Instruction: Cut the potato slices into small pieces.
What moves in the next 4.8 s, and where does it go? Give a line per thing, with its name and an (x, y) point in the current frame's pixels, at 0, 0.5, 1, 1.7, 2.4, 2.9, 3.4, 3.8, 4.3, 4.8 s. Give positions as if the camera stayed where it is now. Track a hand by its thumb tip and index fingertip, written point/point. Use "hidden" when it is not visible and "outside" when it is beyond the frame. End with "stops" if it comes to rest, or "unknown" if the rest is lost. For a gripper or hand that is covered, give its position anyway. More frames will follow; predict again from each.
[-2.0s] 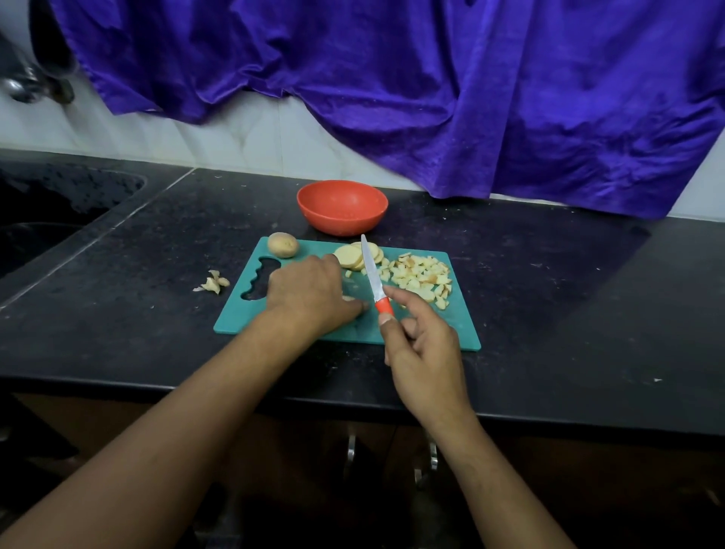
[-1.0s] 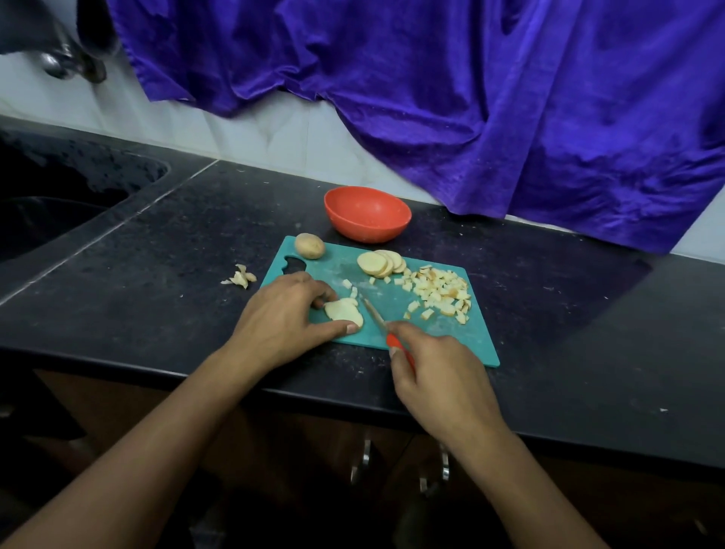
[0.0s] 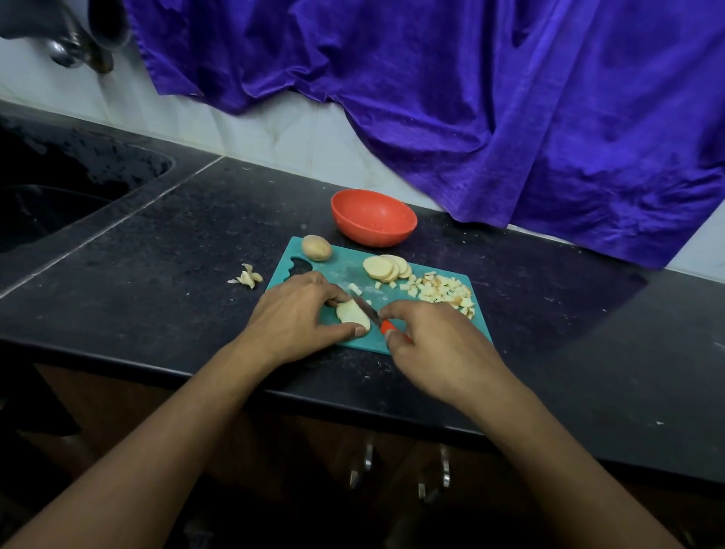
orange-handled knife: (384, 325) (379, 315) (375, 313) (370, 320) (362, 315) (358, 314) (355, 317) (356, 303) (356, 321) (360, 320)
left hand: (366, 325)/(352, 291) (364, 324)/(351, 293) (364, 323)/(352, 300) (359, 323)/(353, 295) (356, 322)/(354, 299) (351, 322)/(353, 302) (349, 323)/(351, 301) (343, 320)/(345, 298) (337, 315)/(344, 310) (339, 316)/(340, 311)
right hand: (384, 325)/(374, 306) (373, 317)/(372, 305) (372, 316)/(370, 305) (369, 343)/(365, 305) (363, 343)/(361, 312) (355, 341)/(357, 310) (355, 340)/(350, 305) (358, 307)/(356, 301) (359, 342)/(353, 306) (360, 324)/(353, 308)

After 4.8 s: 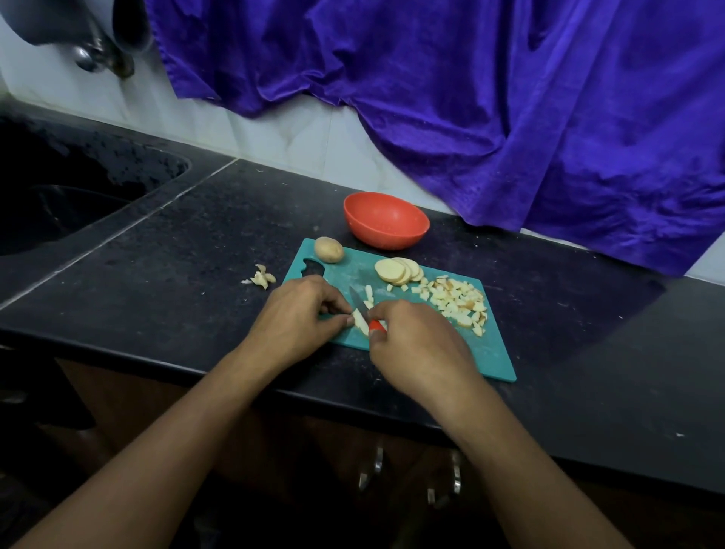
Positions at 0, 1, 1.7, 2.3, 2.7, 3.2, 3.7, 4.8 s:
orange-handled knife: (373, 323) (426, 317) (437, 313) (443, 310) (458, 306) (468, 304) stops
potato slice: (361, 321) (372, 321) (381, 310) hidden hidden hidden hidden hidden
left hand: (351, 318)/(353, 313) (391, 353)/(369, 294) (394, 322)/(373, 294) (419, 306)/(411, 299) (424, 292)/(436, 287) (412, 307)/(414, 298) (420, 307)/(428, 304) (433, 312)/(436, 300)
right hand: (373, 326)/(365, 310) (431, 330)/(426, 302) (440, 326)/(441, 298) (450, 323)/(448, 296) (464, 319)/(464, 293) (472, 316)/(476, 290) stops

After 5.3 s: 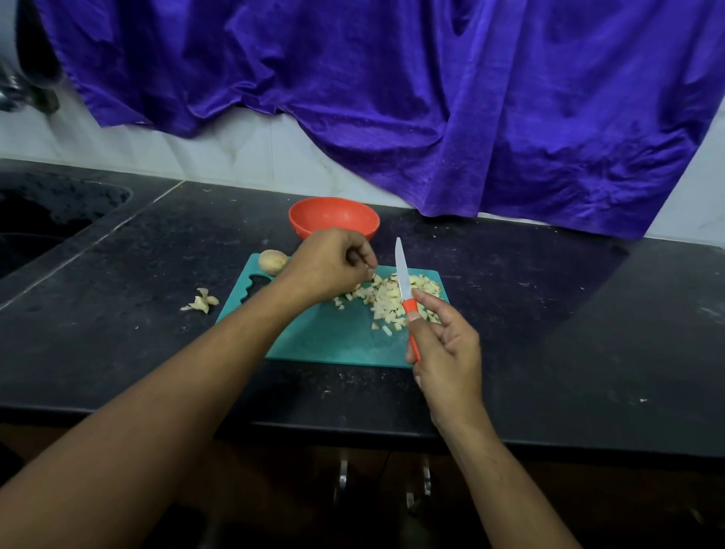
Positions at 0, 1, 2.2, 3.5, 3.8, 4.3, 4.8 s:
orange-handled knife: (408, 300) (406, 298) (335, 336) (323, 337) (326, 339) (310, 341) (311, 332)
potato slice: (344, 274) (332, 278) (265, 334) (254, 335) stops
left hand: (366, 273)/(375, 270) (342, 288)/(337, 267) (307, 335)/(300, 311) (301, 335)/(298, 317) (302, 337)/(298, 320) (302, 336)/(297, 319) (296, 338)/(295, 325)
right hand: (415, 312)/(414, 285) (413, 310)/(413, 284) (335, 338)/(326, 315) (319, 343)/(316, 322) (326, 344)/(318, 324) (309, 368)/(306, 322) (307, 340)/(306, 325)

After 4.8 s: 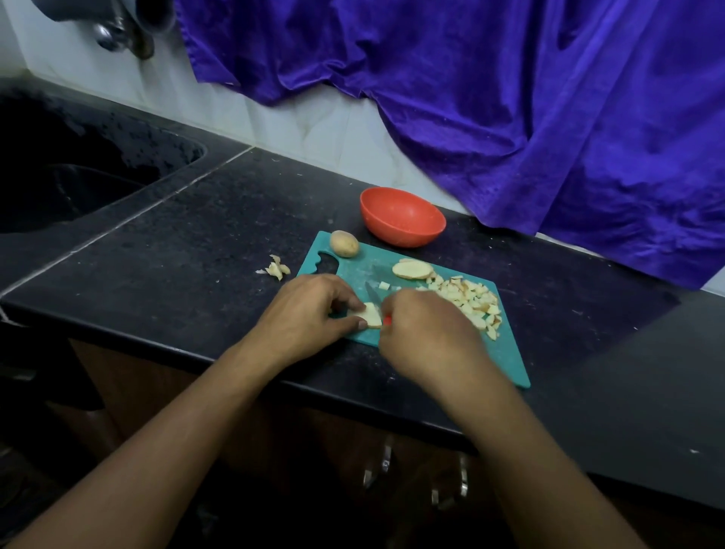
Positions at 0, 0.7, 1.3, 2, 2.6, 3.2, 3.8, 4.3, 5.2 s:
orange-handled knife: (386, 319) (383, 325) (381, 315) (369, 311) (372, 310) (373, 314) (373, 329) (390, 325) (438, 313)
left hand: (365, 321)/(365, 309) (363, 321)/(362, 311) (361, 322)/(361, 315) (356, 324)/(357, 321) (354, 321)/(356, 322) (353, 321)/(353, 322) (351, 322)/(353, 323) (355, 317)/(359, 306) (404, 316)/(353, 288)
right hand: (384, 326)/(381, 312) (375, 335)/(373, 313) (376, 324)/(374, 309) (369, 332)/(368, 323) (376, 315)/(371, 310) (372, 322)/(369, 311) (373, 331)/(367, 315) (400, 329)/(386, 315) (446, 324)/(441, 298)

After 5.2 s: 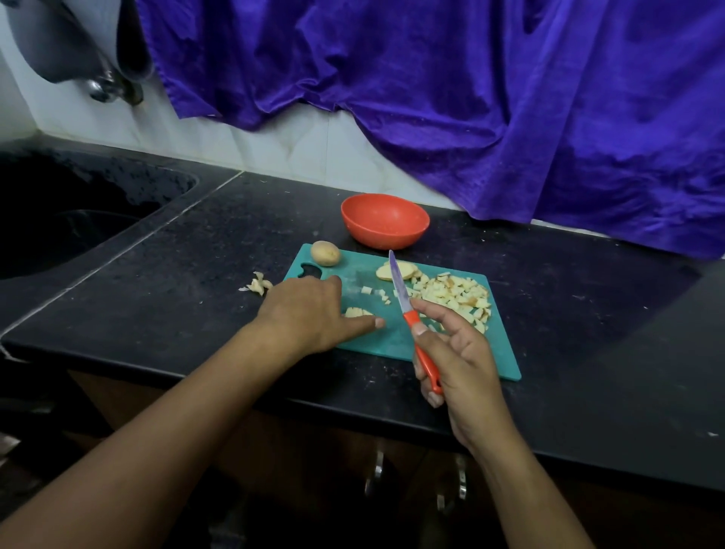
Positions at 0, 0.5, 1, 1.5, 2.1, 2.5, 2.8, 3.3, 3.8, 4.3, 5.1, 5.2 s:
orange-handled knife: (409, 311) (415, 311) (414, 313) (401, 316) (380, 337) (378, 322) (370, 312) (364, 323) (393, 329) (379, 309) (373, 346) (381, 342)
left hand: (381, 317)/(333, 295) (376, 312)/(353, 297) (370, 332)/(375, 313) (367, 332)/(363, 298) (365, 328)/(357, 300) (364, 327)/(357, 302) (361, 328)/(357, 303) (357, 324)/(360, 302) (360, 325)/(357, 298) (361, 326)/(355, 298) (362, 322)/(351, 306) (361, 323)/(351, 307)
right hand: (417, 322)/(411, 295) (422, 323)/(417, 297) (421, 324)/(418, 296) (405, 328)/(402, 299) (379, 343)/(372, 310) (376, 327)/(368, 297) (362, 319)/(364, 307) (362, 351)/(358, 306) (393, 333)/(385, 305) (380, 314)/(392, 335) (367, 361)/(379, 366) (376, 355)/(386, 365)

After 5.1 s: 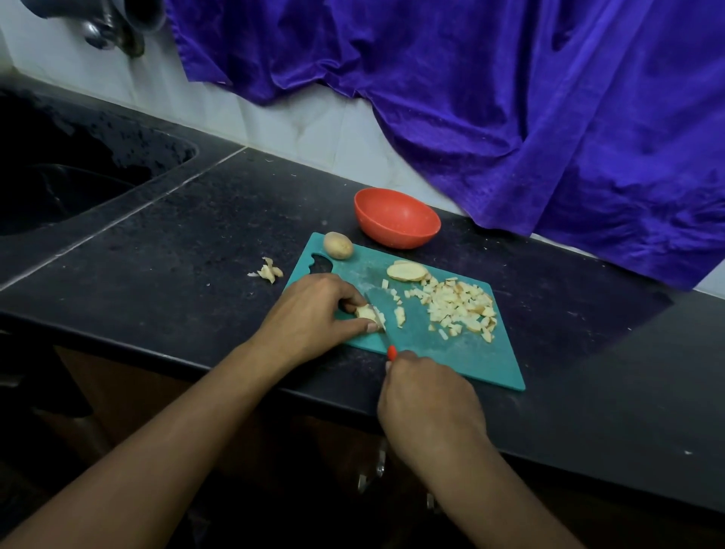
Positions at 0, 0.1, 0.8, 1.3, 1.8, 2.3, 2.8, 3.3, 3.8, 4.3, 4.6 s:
orange-handled knife: (390, 348) (397, 344) (411, 341) (414, 342) (409, 323) (384, 310) (393, 305) (391, 310) (396, 311) (386, 311) (379, 316)
left hand: (378, 322)/(366, 304) (378, 323)/(366, 305) (387, 320)/(387, 289) (385, 320)/(382, 295) (379, 315)/(363, 290) (371, 314)/(362, 294) (369, 302)/(364, 296) (358, 304)/(361, 300) (374, 306)/(368, 299) (372, 312)/(369, 301) (369, 311)/(366, 302)
right hand: (384, 363)/(393, 368) (393, 357)/(400, 367) (409, 353)/(415, 356) (415, 344)/(417, 376) (413, 325)/(399, 291) (391, 316)/(378, 300) (405, 302)/(388, 298) (403, 310)/(382, 302) (406, 306)/(389, 295) (395, 312)/(381, 302) (387, 345)/(376, 295)

